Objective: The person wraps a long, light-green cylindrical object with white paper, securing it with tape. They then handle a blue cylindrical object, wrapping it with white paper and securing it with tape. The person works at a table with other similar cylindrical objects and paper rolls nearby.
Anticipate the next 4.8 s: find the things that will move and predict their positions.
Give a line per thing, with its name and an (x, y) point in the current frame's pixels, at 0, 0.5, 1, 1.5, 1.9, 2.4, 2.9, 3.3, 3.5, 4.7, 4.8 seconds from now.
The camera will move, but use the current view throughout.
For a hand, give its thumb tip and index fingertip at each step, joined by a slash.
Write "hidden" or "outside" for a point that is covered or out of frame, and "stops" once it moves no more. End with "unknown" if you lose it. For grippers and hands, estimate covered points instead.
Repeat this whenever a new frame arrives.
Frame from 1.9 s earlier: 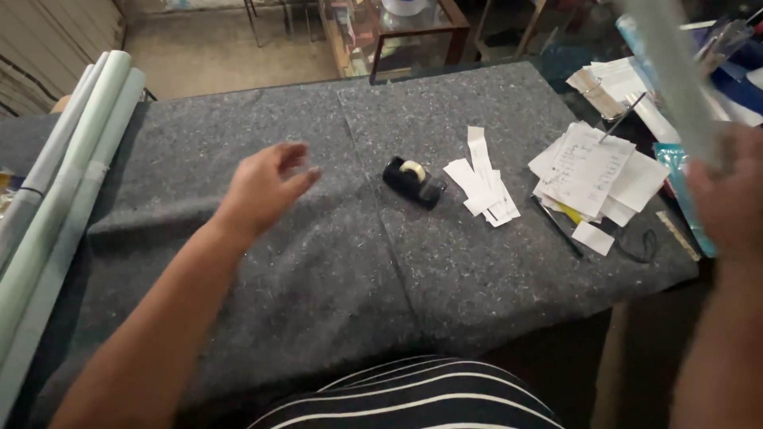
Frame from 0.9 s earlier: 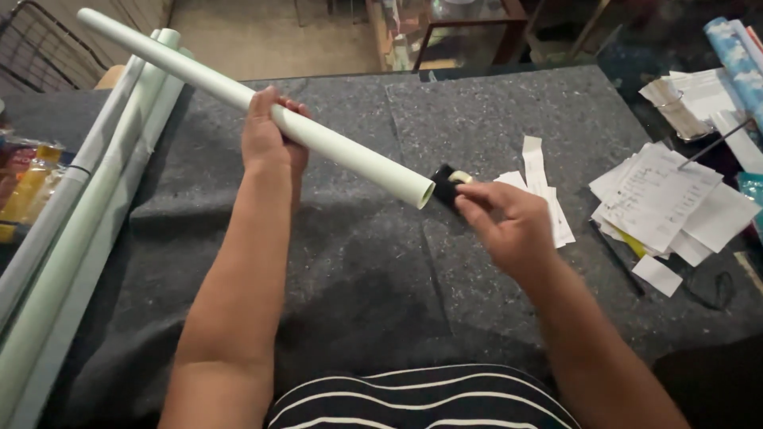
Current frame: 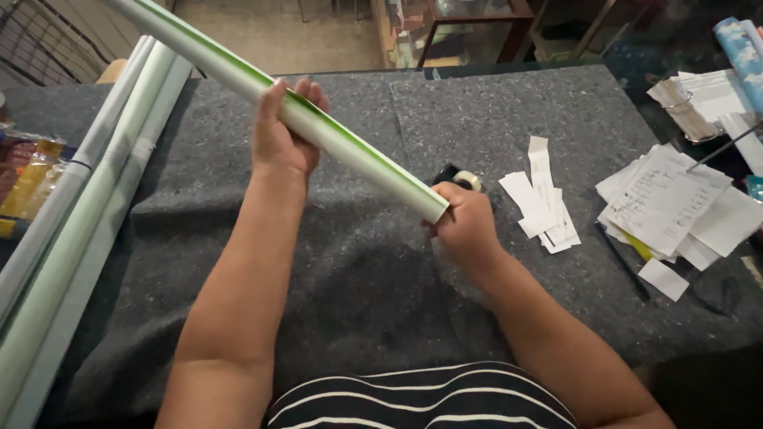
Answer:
light-green paper roll: (286, 105) (290, 118) (285, 119) (289, 113) (297, 122) (286, 116) (283, 113) (293, 114) stops
left hand: (286, 81)/(283, 86) (270, 76)/(284, 103) (279, 83)/(290, 105) (285, 82)/(288, 97) (291, 91)/(297, 113) (272, 81)/(284, 101) (263, 78)/(280, 90) (269, 84)/(280, 89) (250, 80)/(283, 82) (292, 84)/(285, 92) (291, 88)/(283, 92)
right hand: (430, 215)/(421, 213) (413, 216)/(409, 223) (436, 206)/(427, 206) (419, 208)/(405, 216) (428, 198)/(426, 197) (450, 192)/(439, 193) (426, 218)/(417, 220) (411, 216)/(403, 223) (438, 209)/(423, 198) (441, 199)/(436, 188) (441, 195)/(433, 188)

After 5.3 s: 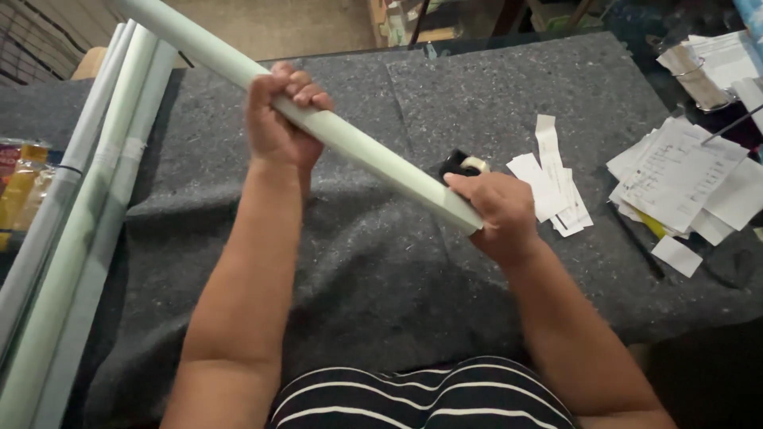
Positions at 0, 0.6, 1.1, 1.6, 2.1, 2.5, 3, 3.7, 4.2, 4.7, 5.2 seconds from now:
light-green paper roll: (298, 111) (278, 102) (291, 102) (292, 109) (292, 114) (291, 115) (300, 117) (304, 117) (301, 118) stops
left hand: (285, 77)/(278, 82) (263, 69)/(252, 74) (278, 68)/(266, 71) (278, 73)/(270, 80) (279, 69)/(271, 78) (273, 80)/(264, 81) (285, 78)/(275, 84) (293, 81)/(281, 87) (290, 82)/(281, 85) (291, 78)/(280, 85) (286, 78)/(274, 83)
right hand: (442, 207)/(448, 180) (441, 202)/(430, 199) (449, 193)/(439, 200) (451, 201)/(451, 193) (450, 213)/(444, 202) (445, 213)/(435, 215) (445, 219)/(446, 219) (457, 217)/(451, 220) (455, 220)/(453, 218) (445, 224)/(438, 232) (444, 223)/(438, 239)

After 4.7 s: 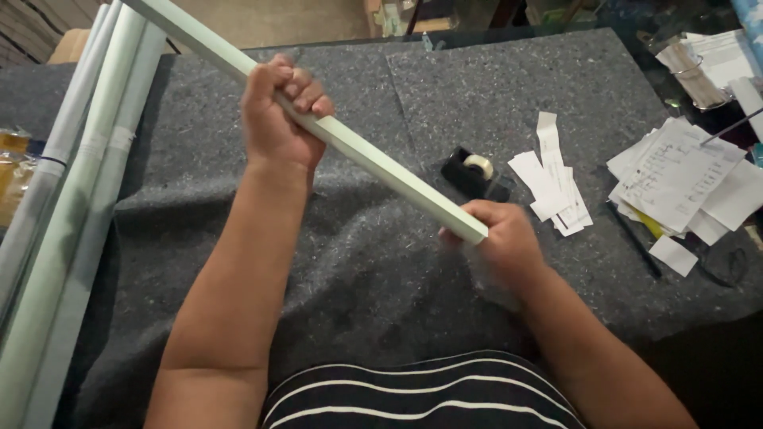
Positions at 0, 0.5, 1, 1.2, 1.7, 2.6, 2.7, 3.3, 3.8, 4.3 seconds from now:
light-green paper roll: (304, 113) (301, 112) (292, 107) (295, 111) (301, 107) (299, 108) (300, 108) (295, 101) (240, 90) (324, 95)
left hand: (294, 68)/(281, 76) (288, 68)/(276, 73) (279, 66)/(269, 69) (280, 62)/(268, 75) (291, 56)/(275, 72) (291, 57)/(271, 82) (293, 59)/(275, 82) (284, 61)/(266, 75) (186, 2)/(230, 30) (322, 66)/(348, 70)
right hand: (451, 222)/(443, 230) (449, 221)/(442, 237) (456, 215)/(440, 222) (447, 225)/(435, 232) (454, 220)/(437, 223) (453, 226)/(452, 222) (460, 228)/(458, 216) (454, 232)/(432, 243) (590, 202)/(588, 199) (573, 221)/(587, 215)

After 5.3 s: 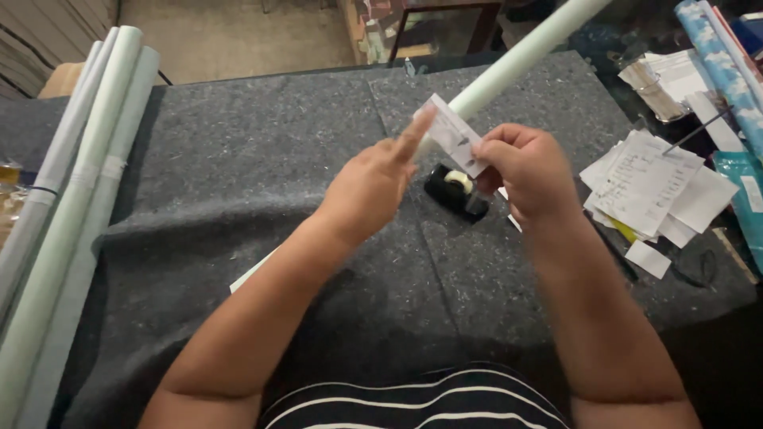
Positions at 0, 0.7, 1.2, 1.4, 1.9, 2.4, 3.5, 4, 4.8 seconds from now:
light-green paper roll: (429, 133) (420, 148) (439, 160) (449, 162) (426, 140) (426, 138) (440, 155) (414, 141) (434, 154)
white printed paper strip: (453, 135) (435, 140) (478, 186) (464, 169) (452, 136) (450, 145) (440, 151) (418, 133) (437, 148)
left hand: (415, 169)/(427, 108) (402, 175)/(424, 142) (410, 179)/(431, 192) (418, 185)/(430, 199) (410, 171)/(405, 99) (419, 177)/(430, 124) (414, 171)/(452, 190) (425, 140)/(416, 156) (432, 159)/(430, 163)
right hand: (479, 149)/(477, 153) (445, 146)/(447, 148) (449, 145)/(448, 148) (457, 142)/(448, 143) (479, 155)/(479, 161) (468, 158)/(470, 166) (460, 156)/(460, 112) (427, 125)/(443, 104) (492, 193)/(488, 194)

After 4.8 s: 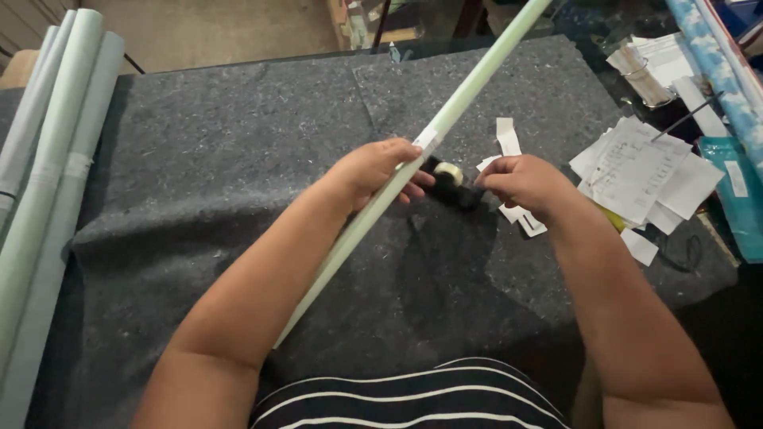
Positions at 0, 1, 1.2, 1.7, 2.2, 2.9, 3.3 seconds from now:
light-green paper roll: (423, 145) (441, 153) stops
white printed paper strip: (427, 139) (445, 147) (446, 147) (441, 146) (441, 149) stops
left hand: (422, 151)/(420, 155) (440, 157)/(436, 165) (440, 157)/(436, 165) (437, 157)/(434, 168) (439, 159)/(436, 170) stops
right hand: (484, 185)/(480, 186) (499, 206)/(505, 212) (498, 210)/(503, 214) (500, 212)/(505, 211) (450, 146)/(453, 149) (443, 151)/(454, 156) (444, 145)/(466, 156)

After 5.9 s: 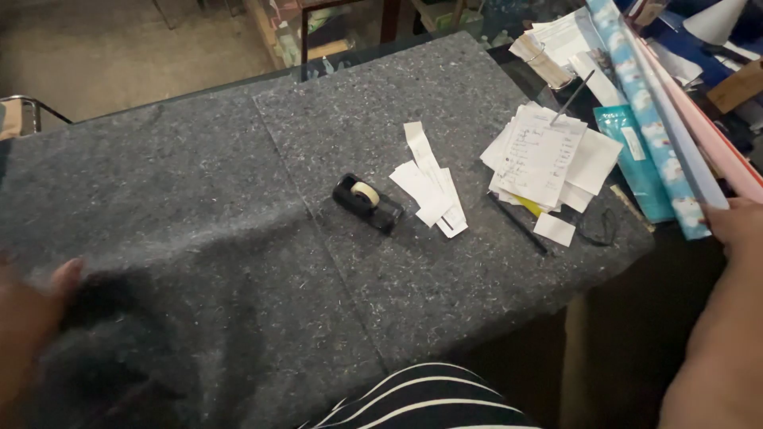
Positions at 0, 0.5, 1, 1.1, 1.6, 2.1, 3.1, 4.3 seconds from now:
pale lavender-blue paper roll: (674, 125) (684, 107) (734, 55) (705, 60) (192, 173) (61, 210) (218, 264) (564, 142)
black tape dispenser: (367, 203) (367, 203) (367, 203) (367, 203) (367, 203) (367, 203) (367, 203) (405, 209)
right hand: (700, 207)/(714, 208) (719, 187)/(742, 190) (734, 160)/(725, 167) (706, 160)/(708, 170) (458, 272)/(457, 255) (359, 290)/(374, 256) (574, 306)/(557, 272) (548, 279)/(558, 265)

